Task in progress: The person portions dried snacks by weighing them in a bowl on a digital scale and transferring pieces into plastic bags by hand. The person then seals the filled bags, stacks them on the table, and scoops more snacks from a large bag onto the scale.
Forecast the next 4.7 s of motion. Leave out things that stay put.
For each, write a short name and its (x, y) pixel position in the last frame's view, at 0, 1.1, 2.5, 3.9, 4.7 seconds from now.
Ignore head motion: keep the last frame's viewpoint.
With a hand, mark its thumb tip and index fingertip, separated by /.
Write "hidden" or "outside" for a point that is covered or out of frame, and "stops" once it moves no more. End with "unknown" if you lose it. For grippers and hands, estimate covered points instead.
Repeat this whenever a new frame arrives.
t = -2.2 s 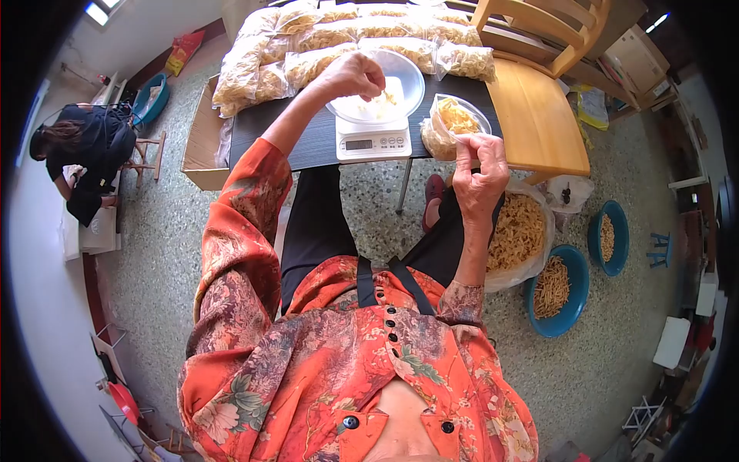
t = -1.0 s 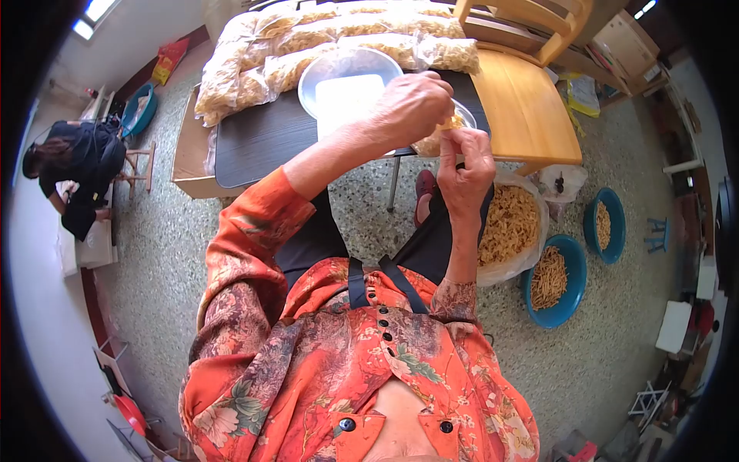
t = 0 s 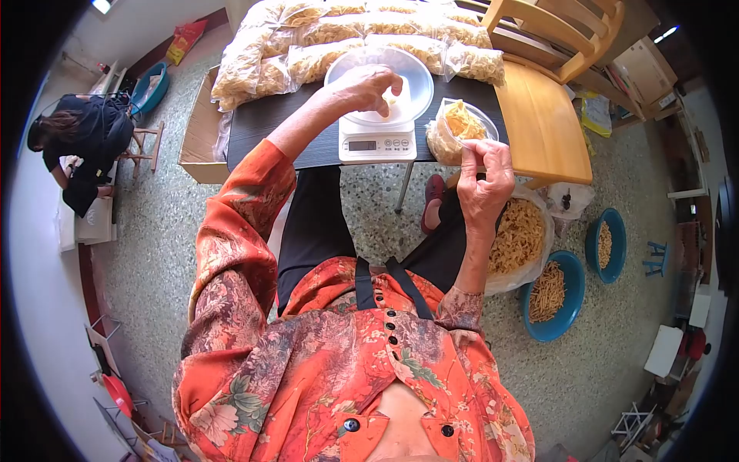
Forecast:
clear zip bag of dried snacks: (457, 132) (457, 130) (438, 167) (280, 112) (283, 112)
left hand: (386, 116)/(394, 96) (402, 85)/(400, 83) (442, 144)/(440, 131) (268, 132)/(277, 118) (268, 131)/(278, 123)
right hand: (466, 148)/(470, 145) (464, 148)/(468, 144) (474, 150)/(481, 145) (287, 140)/(293, 121) (287, 138)/(301, 106)

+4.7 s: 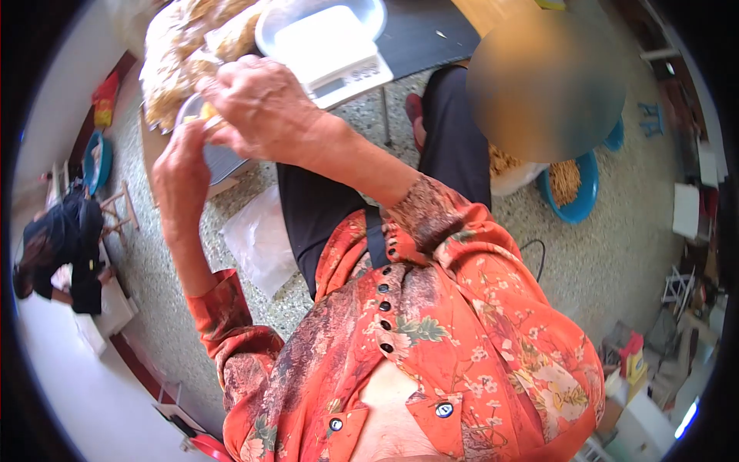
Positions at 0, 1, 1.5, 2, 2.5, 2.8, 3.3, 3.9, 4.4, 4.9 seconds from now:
clear zip bag of dried snacks: (201, 113) (219, 110) (213, 115) (206, 123) (211, 120) (207, 119) (208, 119) (209, 117) (200, 120) (209, 113)
handful of dried snack strips: hidden hidden hidden hidden hidden hidden hidden hidden (476, 146) (506, 132)
left hand: (197, 140)/(204, 127) (194, 112)/(189, 119) (186, 118)/(183, 130) (178, 128)/(174, 140) (179, 125)/(174, 138) (181, 125)/(176, 136) (180, 125)/(176, 137) (180, 122)/(174, 135) (174, 124)/(167, 135) (181, 118)/(176, 125)
right hand: (217, 136)/(214, 97) (506, 132)/(510, 125) (468, 136)/(485, 128) (449, 126)/(459, 113) (446, 135)/(454, 120) (473, 148)/(479, 133) (463, 161)/(467, 136) (465, 164)/(467, 140) (469, 157)/(470, 140) (498, 136)/(506, 126)

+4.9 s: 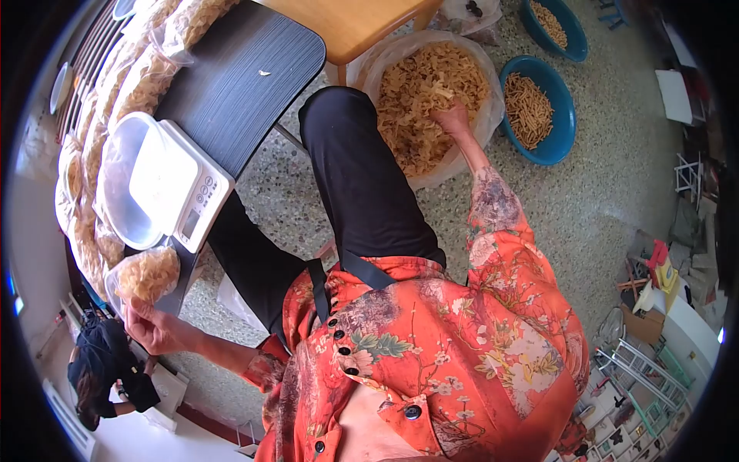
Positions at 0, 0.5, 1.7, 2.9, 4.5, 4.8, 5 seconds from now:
clear zip bag of dried snacks: (146, 276) (148, 265) (156, 248) (152, 276) stops
handful of dried snack strips: (436, 102) (449, 87) (441, 59) (102, 197) (139, 211) (136, 220) (134, 217)
left hand: (132, 298)/(133, 297) (136, 284)/(135, 283) (142, 255)/(141, 254) (151, 280)/(150, 281) (151, 282)/(150, 283) unknown
right hand: (428, 110)/(435, 93) (444, 91)/(455, 69) (435, 58)/(443, 29) (106, 174)/(99, 154) (151, 207)/(123, 163) (149, 207)/(116, 165) (143, 192)/(114, 152)

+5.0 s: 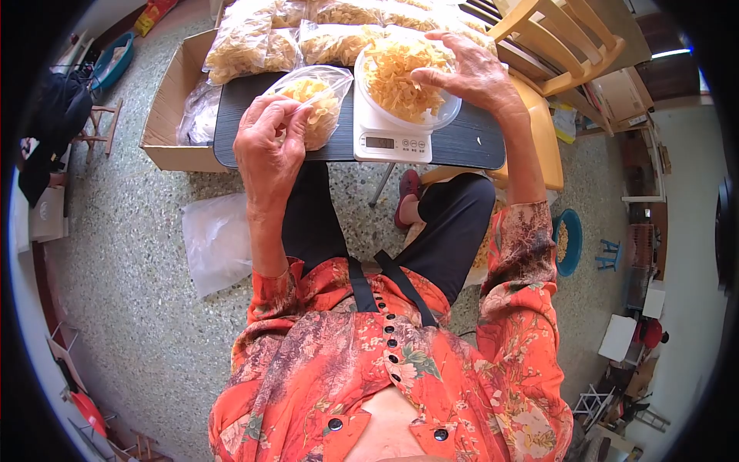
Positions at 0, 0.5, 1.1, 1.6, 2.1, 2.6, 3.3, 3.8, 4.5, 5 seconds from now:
clear zip bag of dried snacks: (312, 106) (304, 104) (364, 208) (376, 226) (400, 240) (403, 244) (411, 239) (404, 237) (354, 236) (322, 153)
left hand: (305, 110)/(298, 108) (306, 107)/(297, 102) (368, 233)/(365, 223) (377, 245)/(376, 236) (387, 256)/(375, 246) (381, 251)/(379, 238) (384, 235)/(382, 224) (385, 229)/(387, 219) (343, 201)/(349, 192) (334, 219)/(301, 106)
right hand: (414, 78)/(428, 36) (437, 55)/(443, 40) (384, 231)/(383, 205) (395, 240)/(386, 224) (421, 236)/(417, 229) (425, 245)/(427, 241) (418, 250)/(430, 236) (426, 252)/(441, 224) (360, 251)/(351, 184) (332, 173)/(337, 120)

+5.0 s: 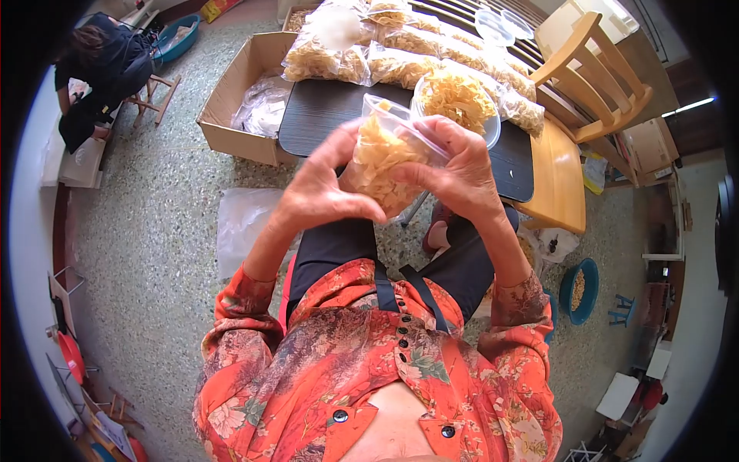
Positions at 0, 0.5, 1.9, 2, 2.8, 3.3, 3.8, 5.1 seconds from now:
clear zip bag of dried snacks: (387, 159) (366, 163) (393, 17) (390, 19) (391, 49) (387, 54) (383, 63) (384, 51)
left hand: (388, 212)/(376, 119) (378, 203)/(369, 157) (383, 15)/(383, 12) (389, 2)/(385, 2) (369, 63)/(376, 38) (364, 50)/(365, 34) (347, 48)/(346, 37) (362, 71)/(358, 58)
right hand: (392, 177)/(402, 137) (374, 171)/(380, 132) outside outside (399, 9)/(405, 17) (401, 15)/(407, 23) (401, 21)/(406, 26) (399, 19)/(406, 17)

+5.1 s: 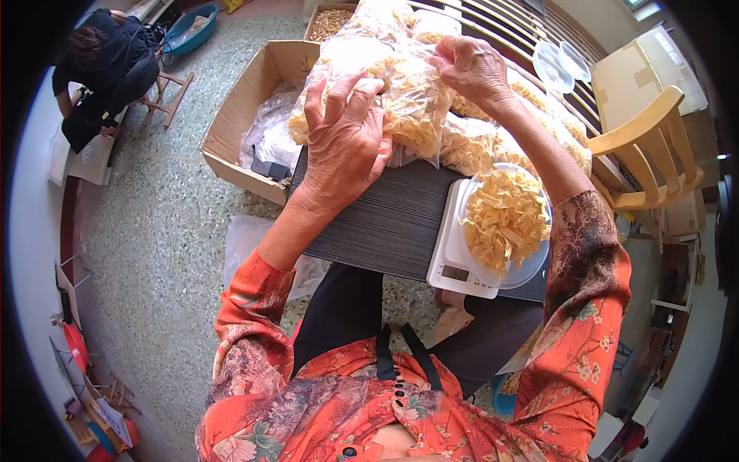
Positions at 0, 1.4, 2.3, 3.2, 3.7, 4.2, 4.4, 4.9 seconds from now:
clear zip bag of dried snacks: (411, 104) (400, 116) (385, 115) (372, 115) (387, 112) (409, 109) stops
left hand: (381, 136)/(378, 120) (359, 58)/(355, 51) (471, 4)/(450, 6) (494, 5)/(475, 5) unknown
right hand: (432, 57)/(440, 53) (422, 104)/(414, 77) (414, 117)/(409, 89) (405, 114)/(408, 90) unknown

